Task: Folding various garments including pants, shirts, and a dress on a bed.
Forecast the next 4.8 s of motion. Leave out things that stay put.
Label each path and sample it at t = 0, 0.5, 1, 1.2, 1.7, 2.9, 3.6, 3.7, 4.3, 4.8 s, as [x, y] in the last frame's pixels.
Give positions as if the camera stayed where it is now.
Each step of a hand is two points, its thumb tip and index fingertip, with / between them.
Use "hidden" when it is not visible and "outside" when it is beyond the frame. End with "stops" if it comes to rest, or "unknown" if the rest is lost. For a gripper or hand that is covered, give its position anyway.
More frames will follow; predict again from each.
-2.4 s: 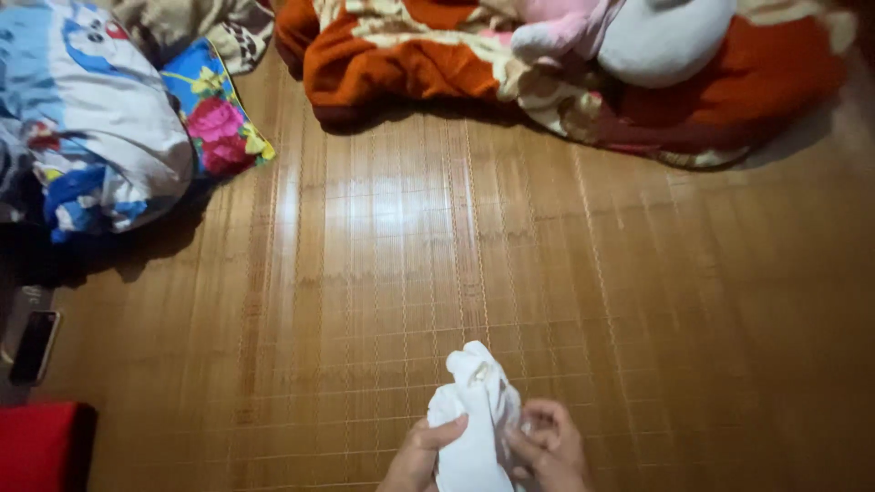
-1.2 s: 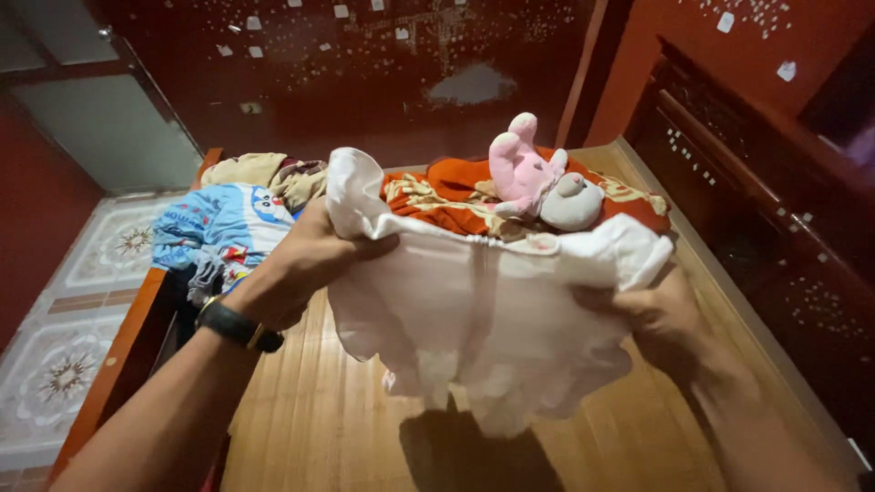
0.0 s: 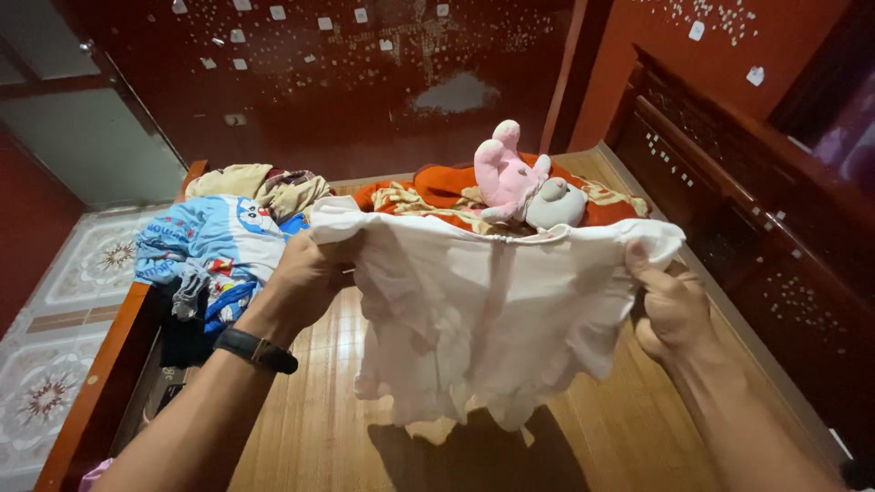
white ruffled dress: [492, 321] [498, 314] [483, 321] [476, 313] [488, 208] [472, 353] [470, 356] [467, 351] [469, 362] [473, 369]
left hand: [356, 232]/[367, 225] [351, 210]/[368, 220] [370, 190]/[375, 198] [378, 201]/[383, 205] [371, 175]/[377, 167] [416, 394]/[415, 397] [456, 430]/[443, 397] [455, 428]/[442, 395] [455, 422]/[441, 388] [427, 440]/[443, 414]
right hand: [634, 248]/[622, 250] [645, 224]/[627, 251] [612, 186]/[608, 207] [590, 196]/[585, 207] [619, 165]/[610, 166] [540, 385]/[541, 388] [497, 428]/[498, 394] [494, 425]/[495, 388] [493, 420]/[499, 382] [522, 435]/[508, 409]

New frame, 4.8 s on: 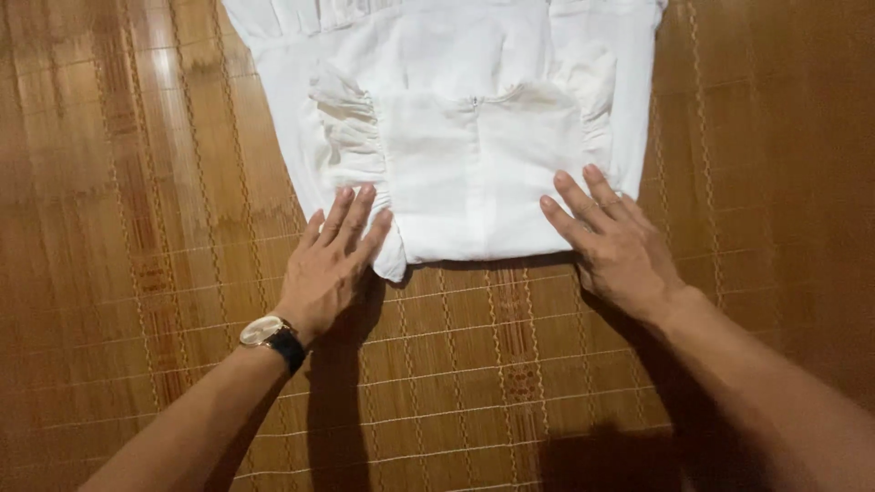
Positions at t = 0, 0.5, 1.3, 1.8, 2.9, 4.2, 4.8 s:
white ruffled dress: [465, 102] [457, 130] [446, 76] [464, 151] [463, 185] [472, 124] [466, 122]
left hand: [357, 261]/[389, 211] [354, 307]/[377, 284] [399, 230]/[381, 163] [327, 275]/[365, 227] [355, 264]/[382, 198] [406, 206]/[388, 127] [366, 141]/[255, 124]
right hand: [565, 255]/[542, 202] [611, 277]/[569, 258] [506, 213]/[520, 136] [588, 280]/[546, 207] [570, 264]/[536, 172] [490, 153]/[502, 69] [548, 112]/[599, 43]

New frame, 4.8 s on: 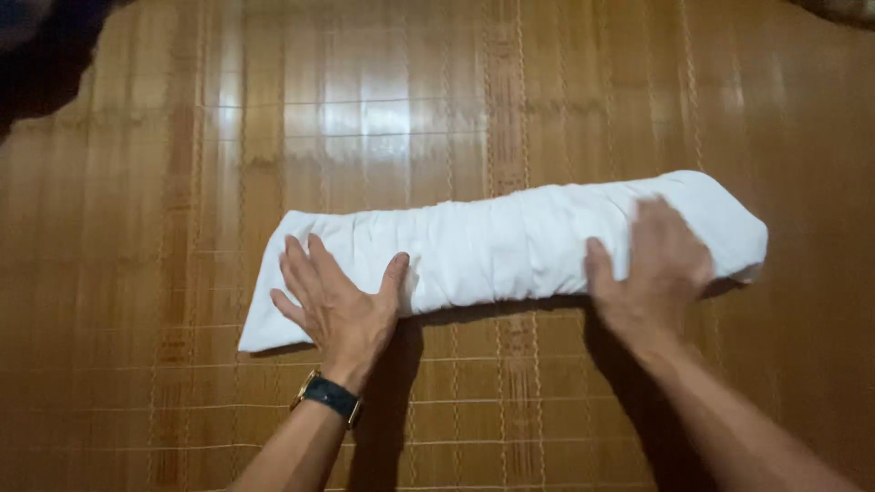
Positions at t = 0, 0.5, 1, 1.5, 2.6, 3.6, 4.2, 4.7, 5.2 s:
white ruffled dress: [506, 253] [501, 241] [503, 280] [510, 290] [510, 322] [492, 248] [503, 229] [506, 225] [509, 223]
left hand: [414, 258]/[318, 229] [373, 240]/[388, 221] [389, 255]/[369, 244] [422, 276]/[384, 281] [396, 271]/[388, 263] [491, 268]/[473, 215] [488, 260]/[471, 210] stops
right hand: [581, 253]/[632, 202] [637, 234]/[611, 214] [628, 265]/[647, 241] [594, 283]/[627, 260] [550, 319]/[563, 304] [497, 261]/[498, 213] [498, 257]/[501, 204] stops

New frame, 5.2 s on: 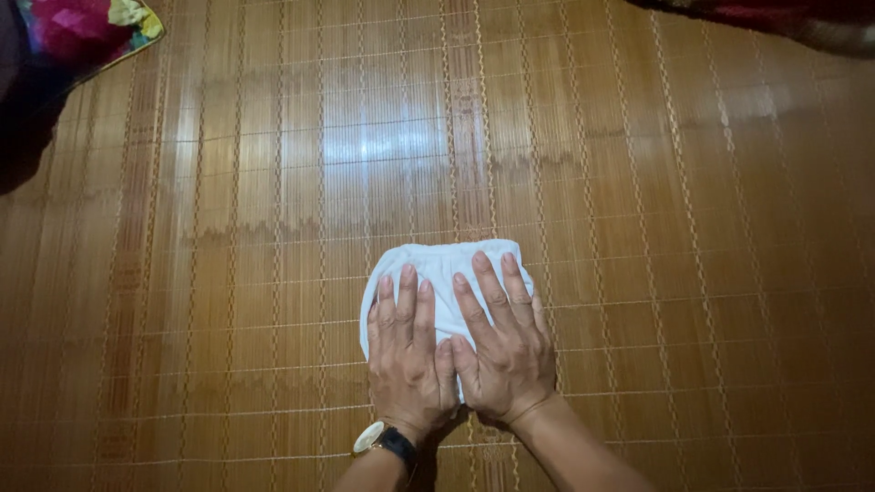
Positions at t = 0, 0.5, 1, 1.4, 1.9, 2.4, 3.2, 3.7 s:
white ruffled dress: [450, 314] [448, 312] [478, 370] [439, 437] outside outside outside outside
left hand: [446, 336]/[423, 280] [437, 333]/[378, 285] [428, 379]/[427, 354] outside/[322, 469] outside outside outside outside
right hand: [455, 335]/[458, 276] [458, 331]/[492, 262] [484, 370]/[489, 349] [391, 479]/[411, 412] outside outside outside [114, 402]/[139, 330]

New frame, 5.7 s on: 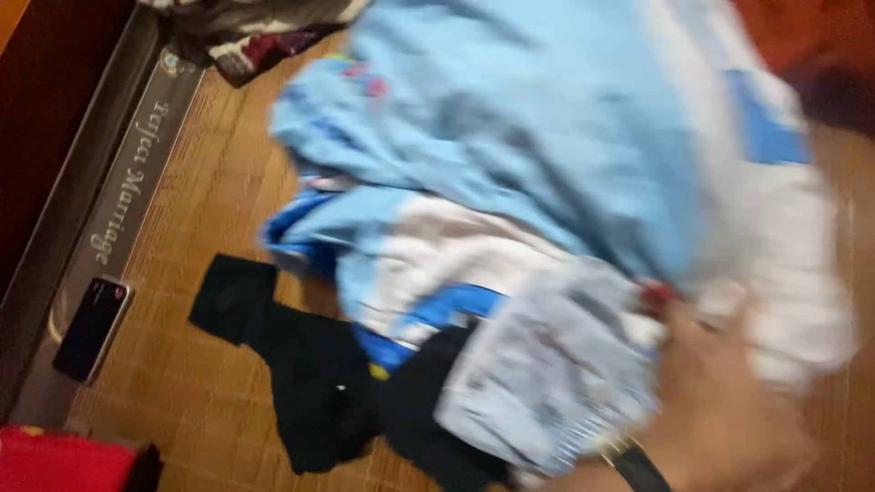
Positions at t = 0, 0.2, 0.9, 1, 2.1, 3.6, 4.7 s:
blue cartoon blanket: [561, 171] [637, 232] [585, 323] stops
small light blue shorts: [554, 369] [643, 474] outside outside outside outside outside
small black garment: [431, 410] outside outside outside outside outside outside
left hand: [747, 380]/[699, 282] outside/[695, 387] outside outside outside outside outside

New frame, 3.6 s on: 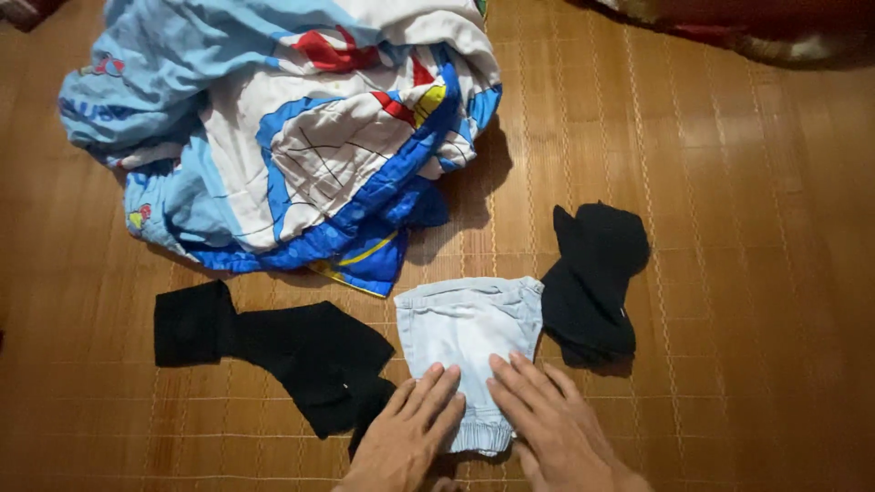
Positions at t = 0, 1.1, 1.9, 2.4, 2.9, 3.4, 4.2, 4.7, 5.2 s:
small light blue shorts: [468, 355] [469, 307] [447, 304] stops
small black garment: [595, 284] [595, 284] [602, 291] [662, 422] [655, 459] hidden hidden outside hidden
left hand: [444, 443]/[450, 383] [465, 341]/[462, 290] [573, 374]/[565, 312] [653, 380]/[637, 404] [559, 400]/[568, 429] unknown
right hand: [525, 430]/[510, 373] [481, 338]/[494, 293] [615, 356]/[629, 318] [724, 377]/[705, 377] [698, 431]/[705, 445] unknown

